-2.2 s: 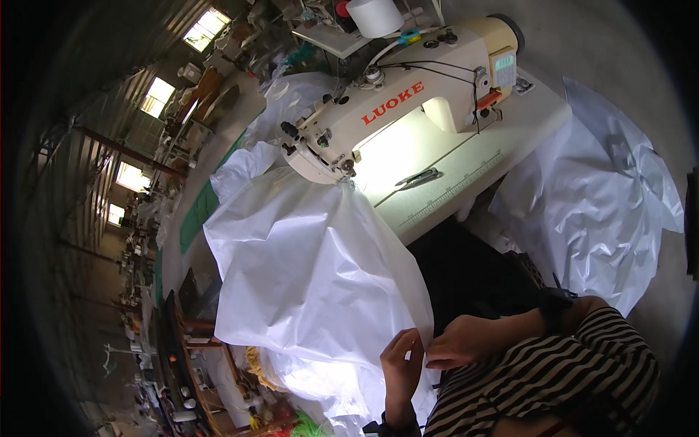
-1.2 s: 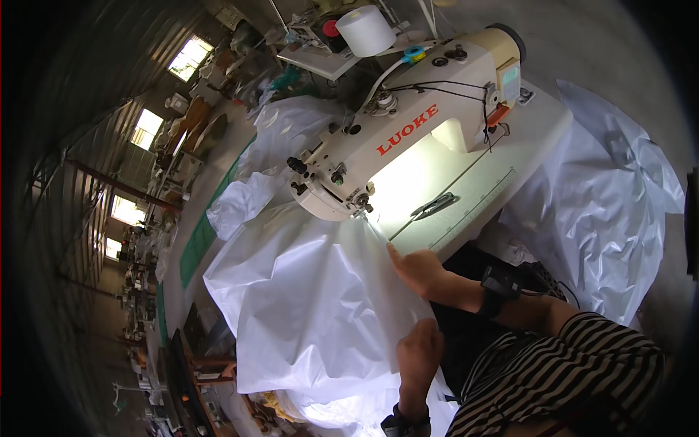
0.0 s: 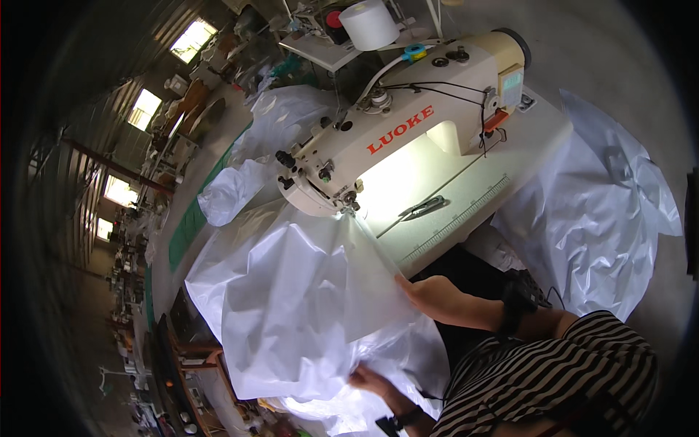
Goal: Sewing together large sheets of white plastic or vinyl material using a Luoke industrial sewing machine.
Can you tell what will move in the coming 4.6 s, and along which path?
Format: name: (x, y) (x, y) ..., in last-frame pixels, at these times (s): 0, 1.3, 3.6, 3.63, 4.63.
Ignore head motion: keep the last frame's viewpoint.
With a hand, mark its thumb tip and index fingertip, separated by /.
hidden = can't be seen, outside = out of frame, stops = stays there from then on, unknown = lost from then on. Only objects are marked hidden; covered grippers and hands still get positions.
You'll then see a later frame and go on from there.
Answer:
large white plastic sheet: (306, 306) (299, 302) (263, 302) (261, 299) (283, 306)
left hand: (358, 362)/(357, 363) (312, 300)/(303, 295) (262, 326)/(255, 322) (258, 325)/(252, 321) (300, 309)/(284, 301)
right hand: (417, 298)/(401, 274) (377, 239)/(364, 224) (342, 356)/(333, 351) (331, 355)/(324, 349) (396, 369)/(396, 365)

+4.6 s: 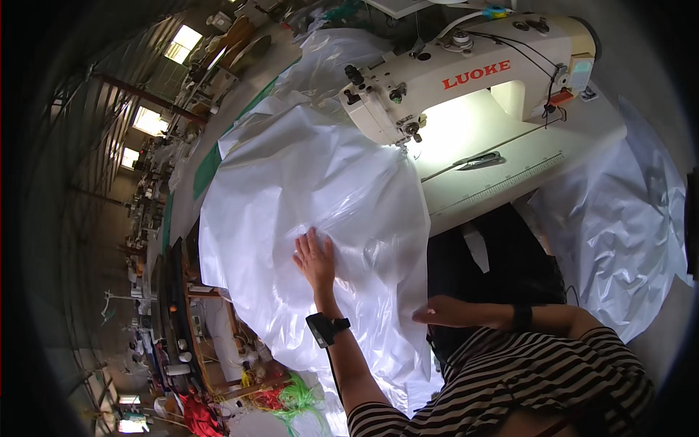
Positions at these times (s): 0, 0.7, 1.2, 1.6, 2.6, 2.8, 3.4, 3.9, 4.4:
large white plastic sheet: (311, 235) (333, 233) (322, 234) (323, 239) (335, 246) (335, 246) (338, 248) (337, 244) (337, 241)
left hand: (327, 243)/(311, 232) (419, 293)/(413, 289) (430, 290)/(429, 278) (221, 248)/(224, 240) (421, 215)/(424, 196) (372, 240)/(363, 224) (410, 190)/(412, 170) stops
right hand: (416, 322)/(414, 318) (458, 287)/(463, 273) (452, 270)/(451, 271) (453, 267)/(450, 265) (460, 260)/(455, 256) (466, 254)/(462, 243) (433, 185)/(440, 176) (433, 192)/(433, 189) (433, 196)/(428, 186)

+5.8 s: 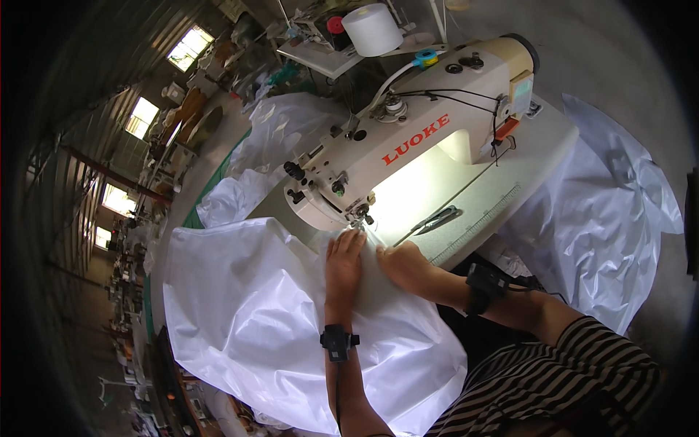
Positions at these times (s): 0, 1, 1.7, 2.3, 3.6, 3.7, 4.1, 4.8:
large white plastic sheet: (306, 322) (317, 325) (316, 327) (322, 338) (323, 341) (322, 339) (316, 328) (300, 312)
left hand: (355, 250)/(362, 234) (373, 383)/(373, 379) (376, 392)/(370, 393) (429, 402)/(427, 399) (442, 394)/(443, 389) (438, 394)/(439, 389) (468, 379)/(466, 381) (410, 312)/(410, 311)
right hand: (388, 260)/(380, 247) (455, 333)/(454, 331) (451, 342)/(450, 331) (462, 419)/(459, 411) (466, 414)/(456, 415) (462, 407)/(451, 407) (406, 288)/(397, 268) (392, 276)/(390, 261)

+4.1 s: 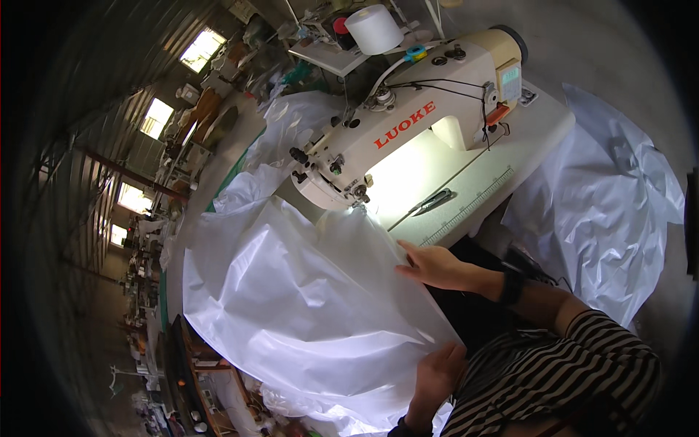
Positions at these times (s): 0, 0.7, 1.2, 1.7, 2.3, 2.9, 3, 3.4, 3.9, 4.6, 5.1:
large white plastic sheet: (317, 300) (305, 288) (304, 294) (319, 301) (325, 301) (333, 307) (331, 308) (324, 314) (312, 303) (303, 294) (310, 297)
left hand: (461, 358)/(459, 359) (407, 290)/(407, 289) (388, 291)/(378, 281) (384, 335)/(369, 328) (394, 363)/(388, 361) (423, 368)/(420, 366) (423, 367)/(419, 366) (436, 367)/(435, 362) (457, 358)/(456, 353) (417, 290)/(416, 288) (405, 311)/(395, 300)
right hand: (403, 266)/(396, 248) (393, 257)/(391, 243) (409, 267)/(418, 260) (457, 322)/(450, 322) (424, 349)/(424, 345) (477, 338)/(485, 331) (466, 337)/(474, 332) (458, 397)/(465, 387) (413, 302)/(409, 277) (392, 248)/(383, 230) (429, 339)/(440, 327)

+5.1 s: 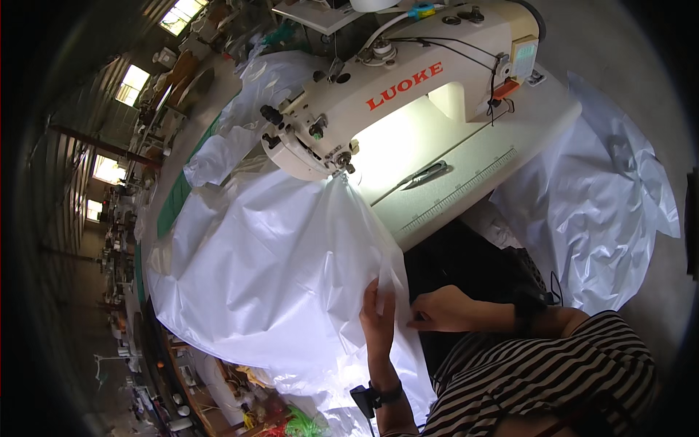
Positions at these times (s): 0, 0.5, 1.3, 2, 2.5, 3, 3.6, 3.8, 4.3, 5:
large white plastic sheet: (284, 279) (294, 279) (295, 283) (288, 276) (294, 273) (288, 273) (282, 278) (283, 276) (284, 268) (263, 291)
left hand: (389, 295)/(377, 281) (391, 301)/(365, 295) (364, 311)/(361, 306) (423, 310)/(419, 307) (394, 323)/(386, 326) (319, 356)/(299, 359) (275, 267)/(273, 275) (267, 255)/(266, 265) (267, 241)/(265, 252) (396, 311)/(380, 303)
right hand: (415, 327)/(425, 313) (441, 333)/(438, 331) (435, 339)/(436, 334) (413, 274)/(392, 288) (435, 275)/(416, 246) (412, 274)/(396, 245) (382, 224)/(366, 201) (380, 225)/(365, 202) (373, 218)/(360, 197) (390, 220)/(379, 210)

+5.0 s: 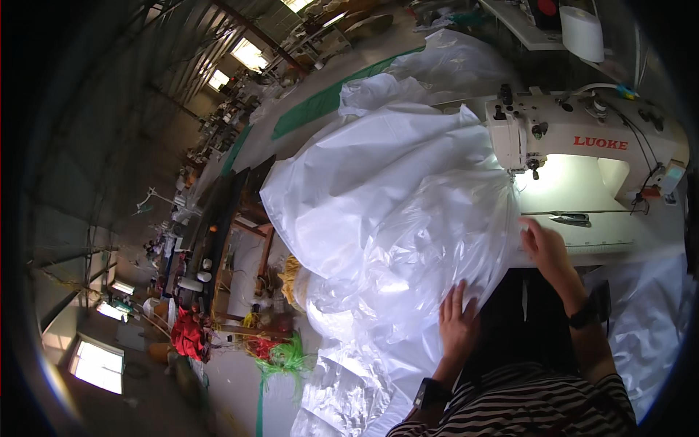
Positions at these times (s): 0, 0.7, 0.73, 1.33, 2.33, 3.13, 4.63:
large white plastic sheet: (388, 224) (416, 205) (415, 205) (414, 215) (412, 220) (410, 224) (399, 240)
left hand: (478, 312)/(473, 296) (478, 327)/(487, 317) (477, 328)/(484, 318) (513, 240)/(512, 211) (502, 242)/(505, 218) (429, 284)/(427, 272) (343, 266)/(345, 252)
right hand: (527, 235)/(523, 222) (464, 302)/(458, 304) (467, 304)/(461, 307) (535, 169)/(542, 174) (536, 193)/(545, 198) (484, 316)/(491, 318) (478, 324)/(472, 320)

